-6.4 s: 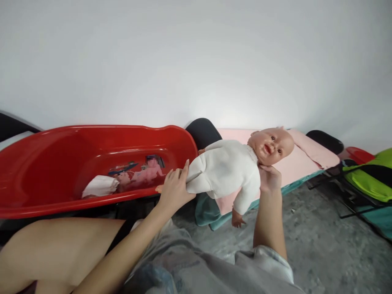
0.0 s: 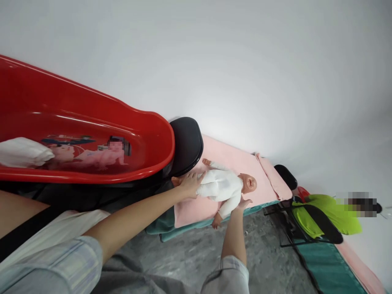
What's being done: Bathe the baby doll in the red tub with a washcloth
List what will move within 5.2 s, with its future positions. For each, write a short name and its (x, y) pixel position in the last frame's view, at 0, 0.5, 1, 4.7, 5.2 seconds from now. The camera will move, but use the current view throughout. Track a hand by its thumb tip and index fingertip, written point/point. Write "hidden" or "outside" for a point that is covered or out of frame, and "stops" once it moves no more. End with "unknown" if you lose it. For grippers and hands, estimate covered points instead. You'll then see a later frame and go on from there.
baby doll in white outfit: (221, 185) (234, 175) (136, 112) (78, 138) (86, 146)
pale pink-white washcloth: (24, 153) (24, 153) (24, 153) (141, 142) (137, 150)
left hand: (194, 195)/(205, 172) (187, 189)/(198, 157) (63, 130)/(56, 78) (90, 126)/(103, 121) (122, 157)/(130, 144)
right hand: (253, 199)/(239, 186) (264, 209)/(247, 201) (185, 130)/(176, 122) (155, 150)/(154, 146) (136, 155)/(142, 147)

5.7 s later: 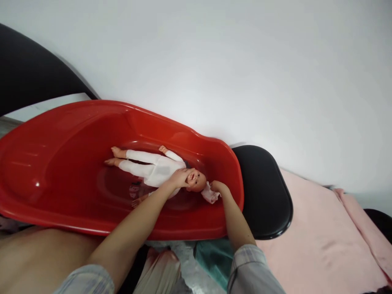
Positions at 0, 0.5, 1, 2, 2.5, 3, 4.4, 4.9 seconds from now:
pale pink-white washcloth: (207, 184) (209, 184) (208, 190) (201, 196) (197, 198) (208, 188) hidden (198, 203)

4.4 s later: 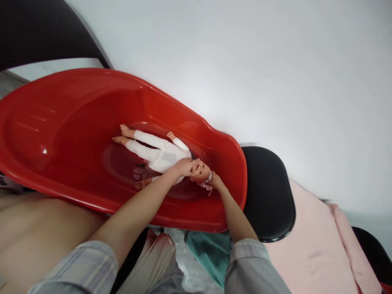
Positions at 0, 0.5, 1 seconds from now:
pale pink-white washcloth: hidden (198, 195) (193, 188)
left hand: (194, 176)/(198, 159) (195, 176)/(199, 159) (202, 182)/(199, 180)

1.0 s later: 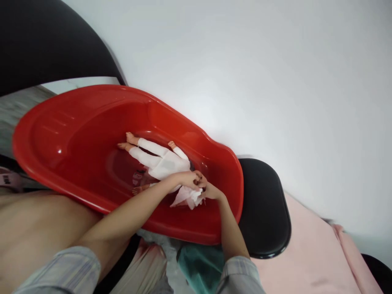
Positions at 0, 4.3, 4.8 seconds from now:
pale pink-white washcloth: (189, 197) (178, 188) (182, 176)
left hand: (198, 191)/(195, 189) (183, 189)/(184, 189) (185, 160)/(186, 160)
right hand: (196, 198)/(190, 191) (188, 189)/(201, 170) (188, 189)/(201, 170)

